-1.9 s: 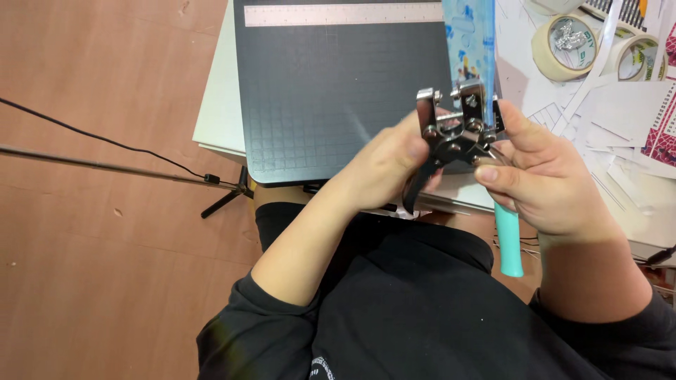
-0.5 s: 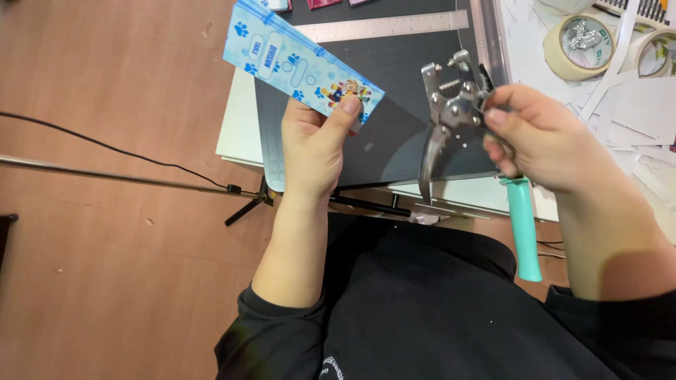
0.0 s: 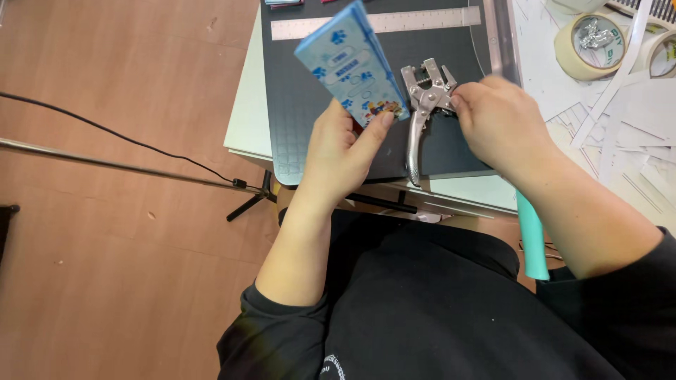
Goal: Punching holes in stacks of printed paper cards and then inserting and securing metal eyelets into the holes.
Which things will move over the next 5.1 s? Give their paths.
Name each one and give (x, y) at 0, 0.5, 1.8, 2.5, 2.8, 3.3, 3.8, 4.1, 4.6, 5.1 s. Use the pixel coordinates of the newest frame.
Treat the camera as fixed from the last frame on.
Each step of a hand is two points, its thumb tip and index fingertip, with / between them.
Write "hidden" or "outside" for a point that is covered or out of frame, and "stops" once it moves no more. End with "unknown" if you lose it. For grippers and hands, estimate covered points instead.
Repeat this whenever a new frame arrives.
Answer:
stack of blue printed cards: (352, 68) (390, 104) (386, 93) (365, 98) (366, 99) (391, 111) (364, 108) (372, 118) (387, 132) (397, 89)
left hand: (386, 115)/(378, 100) (376, 130)/(369, 126) (323, 110)/(333, 104) (374, 108)/(370, 81) (372, 106)/(370, 96) (380, 125)/(374, 105) (373, 120)/(383, 110) (390, 122)/(389, 116) (358, 97)/(408, 113) (374, 108)/(400, 95)
right hand: (452, 97)/(460, 99) (397, 114)/(395, 115) (416, 89)/(437, 16) (376, 122)/(356, 106) (379, 126)/(361, 107) (358, 124)/(378, 74) (368, 124)/(358, 89) (371, 101)/(365, 79) (384, 96)/(375, 74) (384, 101)/(387, 69)

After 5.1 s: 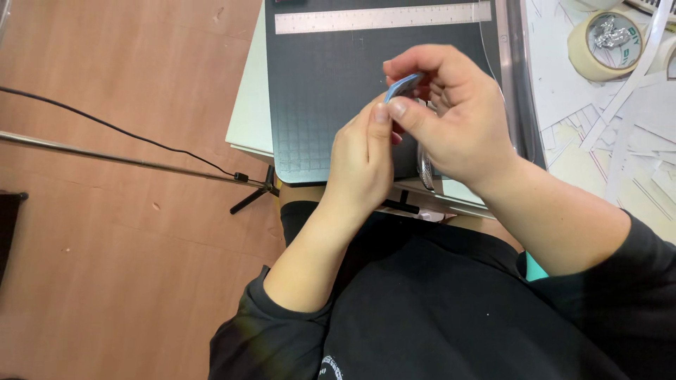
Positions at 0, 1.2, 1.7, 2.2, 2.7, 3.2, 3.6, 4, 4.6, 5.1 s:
stack of blue printed cards: (404, 89) (332, 117) (333, 123) (396, 97) (404, 107) (400, 107) (397, 107) stops
white tub of gold eyelets: hidden hidden hidden outside outside outside (620, 30) (612, 65) (619, 75) (625, 90)
left hand: (379, 108)/(406, 95) (303, 125)/(307, 117) (314, 130)/(314, 119) (383, 82)/(376, 73) (391, 88)/(387, 86) (387, 88)/(384, 85) (384, 90)/(378, 85) (379, 91)/(370, 88) stops
right hand: (389, 101)/(393, 69) (388, 114)/(378, 118) (361, 113)/(365, 118) (398, 96)/(389, 88) unknown

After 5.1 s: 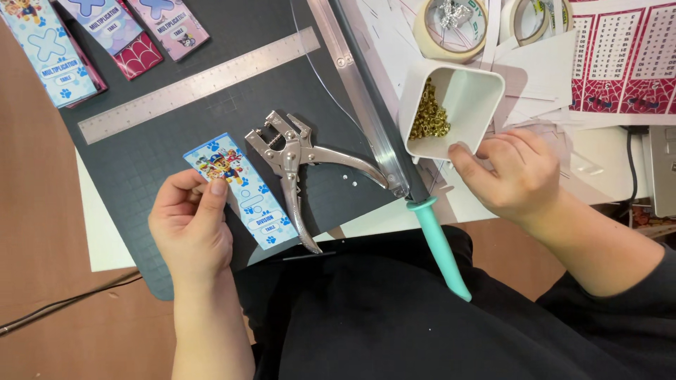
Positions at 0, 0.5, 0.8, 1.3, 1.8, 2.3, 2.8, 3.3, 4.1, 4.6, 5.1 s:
white tub of gold eyelets: (452, 112) (458, 98) (465, 90) (458, 85) (440, 103) (433, 104) (448, 112) stops
small gold eyelet: hidden hidden hidden hidden hidden hidden hidden (488, 71) (507, 63) (502, 65) (476, 95)
left hand: (218, 182)/(208, 179) (219, 182)/(209, 179) (222, 182)/(209, 180) (221, 185)/(208, 182) (221, 183)/(208, 180) (222, 182)/(213, 178) (229, 183)/(218, 179) (230, 183)/(221, 179) stops
right hand: (476, 141)/(456, 150) (476, 145)/(455, 135) (470, 118)/(458, 132) (434, 136)/(470, 99) (407, 134)/(447, 118) (432, 138)/(460, 113) (484, 109)/(474, 118) (482, 86)/(468, 85) (508, 73)/(485, 63) (493, 76)/(490, 64) (476, 87)/(480, 91)

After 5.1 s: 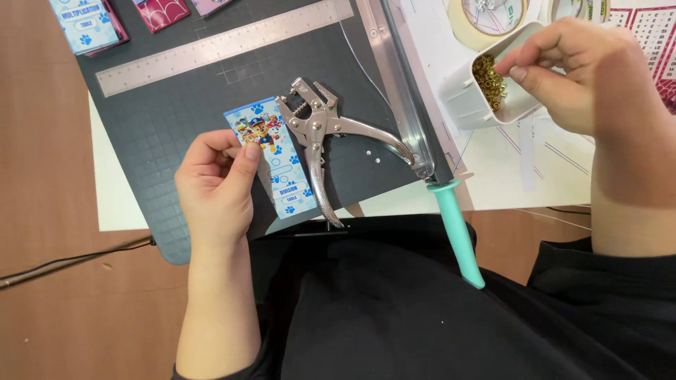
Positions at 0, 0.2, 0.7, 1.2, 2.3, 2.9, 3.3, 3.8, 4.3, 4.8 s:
stack of blue printed cards: (272, 157) (273, 158) (276, 173) (303, 250) (331, 201) (319, 196) (325, 200) (324, 211) (302, 210) (302, 187)
small gold eyelet: (511, 78) (499, 89) (453, 99) (303, 185) (339, 196) (327, 199) (330, 205) (334, 205) (317, 202) (303, 187)
left hand: (253, 146)/(245, 140) (253, 143)/(247, 137) (257, 157)/(255, 153) (294, 225)/(296, 216) (295, 231)/(297, 231) (292, 238)/(290, 239) (291, 233)/(296, 239) (296, 227)/(296, 233) (289, 232)/(290, 223) (276, 211)/(274, 208)
right hand: (512, 68)/(517, 72) (504, 81)/(509, 80) (452, 102)/(460, 93) (305, 182)/(307, 175) (337, 202)/(336, 177) (332, 194)/(341, 189) (330, 204)/(346, 196) (339, 199)/(335, 190) (319, 199)/(322, 192) (309, 182)/(318, 171)

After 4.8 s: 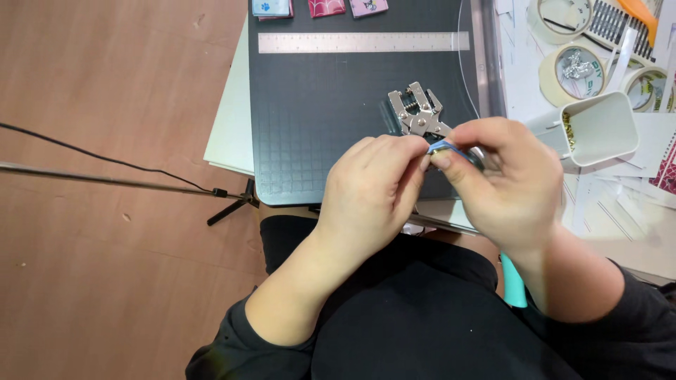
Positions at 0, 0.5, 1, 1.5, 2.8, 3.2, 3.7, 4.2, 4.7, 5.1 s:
stack of blue printed cards: (444, 148) (440, 142) (446, 151) (459, 164) (422, 159) (388, 150) (395, 156) (384, 181) (393, 178) (364, 163)
small gold eyelet: (433, 153) (439, 149) (444, 158) (451, 172) (459, 217) (445, 195) (453, 193) (449, 188) (458, 190) (415, 174)
left hand: (424, 157)/(425, 154) (426, 153)/(426, 152) (434, 166)/(433, 163) (443, 173)/(439, 173) (442, 207)/(449, 183) (432, 189)/(431, 176) (438, 190)/(443, 190) (431, 187)/(436, 169) (451, 179)/(448, 170) (421, 168)/(412, 156)
right hand: (440, 150)/(453, 142) (458, 147)/(452, 144) (457, 154)/(455, 151) (459, 171)/(470, 158) (476, 221)/(474, 227) (455, 208)/(490, 147) (460, 201)/(469, 145) (449, 193)/(441, 178) (452, 195)/(453, 194) (431, 198)/(424, 178)

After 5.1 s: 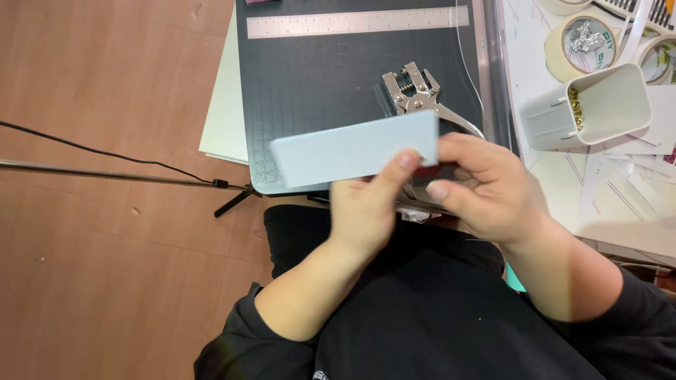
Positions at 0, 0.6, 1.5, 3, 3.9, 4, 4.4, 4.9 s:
stack of blue printed cards: (357, 149) (278, 140) (323, 104) (352, 105) (348, 107) (348, 108) (353, 111) (354, 105)
metal eyelet punch pliers: (418, 101) (412, 110) (420, 193) (417, 191) (410, 195) (412, 193) (428, 185) (426, 185)
small gold eyelet: (409, 158) (339, 134) (395, 128) hidden hidden hidden hidden hidden
left hand: (415, 151)/(406, 140) (319, 134)/(319, 132) (381, 112)/(382, 155) (404, 121)/(403, 160) (396, 130)/(404, 153) (397, 131)/(399, 160) (400, 133)/(386, 163) (402, 130)/(386, 162)
right hand: (426, 183)/(418, 162) (418, 181)/(442, 109) (481, 272)/(409, 204) (494, 254)/(443, 143) (499, 247)/(434, 143) (492, 247)/(434, 145) (457, 220)/(440, 133) (459, 223)/(440, 133)

